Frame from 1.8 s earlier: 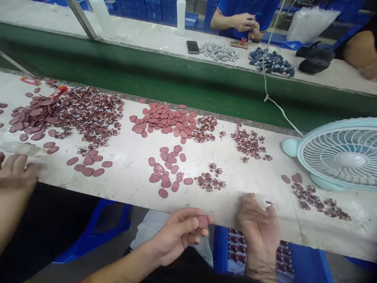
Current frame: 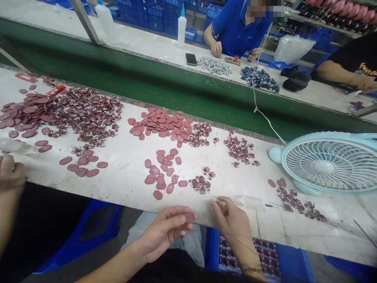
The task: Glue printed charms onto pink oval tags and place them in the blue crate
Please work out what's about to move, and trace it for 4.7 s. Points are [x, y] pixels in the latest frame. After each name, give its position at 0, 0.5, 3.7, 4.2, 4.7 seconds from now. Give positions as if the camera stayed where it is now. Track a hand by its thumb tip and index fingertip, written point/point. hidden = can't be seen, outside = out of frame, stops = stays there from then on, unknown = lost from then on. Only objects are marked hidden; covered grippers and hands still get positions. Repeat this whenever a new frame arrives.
blue crate of finished tags: [271, 260] [271, 260] [271, 260] [265, 255] [256, 248]
pink oval tag: [189, 217] [194, 223] hidden hidden hidden
printed charm: [219, 204] [217, 237] hidden hidden hidden
pink oval tag: hidden hidden [208, 246] [211, 235] [203, 242]
left hand: [189, 216]/[188, 212] [194, 228]/[195, 218] [219, 252]/[209, 240] [221, 240]/[211, 226] [211, 244]/[203, 231]
right hand: [213, 201]/[216, 203] [208, 243]/[207, 236] unknown

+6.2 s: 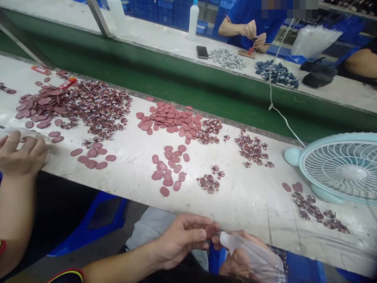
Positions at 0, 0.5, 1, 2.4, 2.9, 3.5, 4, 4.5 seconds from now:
clear glue bottle: hidden hidden [271, 224] [261, 208] stops
pink oval tag: [210, 231] [209, 231] [206, 228] [201, 223] [203, 230] [201, 231] [204, 231] [225, 236]
printed charm: hidden hidden hidden [213, 233] [211, 232] [208, 231] [208, 230] [232, 235]
left hand: [212, 232]/[213, 225] [211, 231]/[211, 226] [206, 229]/[208, 222] [203, 227]/[204, 219] [207, 238]/[200, 233] [205, 238]/[202, 240] [204, 235]/[202, 243] [200, 222]/[200, 218]

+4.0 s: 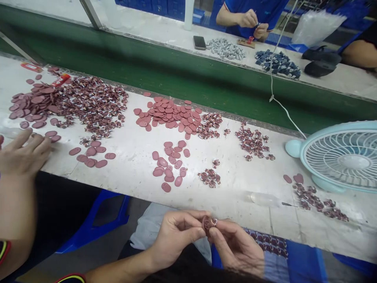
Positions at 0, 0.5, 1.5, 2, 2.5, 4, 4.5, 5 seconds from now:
clear glue bottle: [263, 200] [263, 200] [263, 200] [263, 200] [266, 200] hidden hidden [268, 228]
pink oval tag: [207, 224] [226, 227] [226, 249] [230, 245] stops
printed charm: [211, 223] [234, 227] [228, 248] [230, 244] stops
pink oval tag: hidden hidden [194, 194] [186, 207] [210, 231] [213, 227] stops
left hand: [207, 228]/[205, 235] [203, 215]/[202, 211] [196, 194]/[190, 192] [184, 209]/[185, 197] [208, 234]/[210, 221] [213, 228]/[212, 222] [212, 227]/[211, 220] [214, 226]/[212, 219]
right hand: [207, 227]/[209, 226] [233, 229]/[231, 224] [226, 241]/[225, 245] [241, 246]/[241, 249] [273, 197]/[258, 190] unknown

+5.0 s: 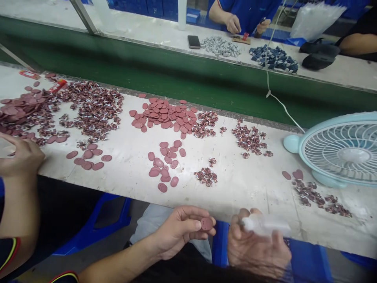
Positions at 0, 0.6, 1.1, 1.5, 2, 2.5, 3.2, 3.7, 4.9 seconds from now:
clear glue bottle: [265, 226] [252, 197] stops
pink oval tag: [207, 223] [191, 210] [190, 209] [196, 214] [200, 222] [200, 224] [201, 221] [244, 246] hidden
printed charm: hidden hidden [223, 191] [212, 218] [204, 221] [204, 223] [204, 220] [252, 246] hidden
left hand: [208, 224]/[208, 217] [189, 211]/[191, 203] [189, 211]/[191, 204] [196, 217]/[197, 209] [201, 224]/[196, 220] [200, 227]/[196, 233] [201, 223]/[199, 232] [175, 186]/[178, 186] [180, 198]/[175, 189]
right hand: [268, 219]/[252, 207] [220, 187]/[218, 183] [218, 190]/[219, 191] [210, 218]/[215, 209] [200, 224]/[197, 219] [201, 225]/[196, 219] [201, 224]/[199, 218] [250, 245]/[249, 241] unknown

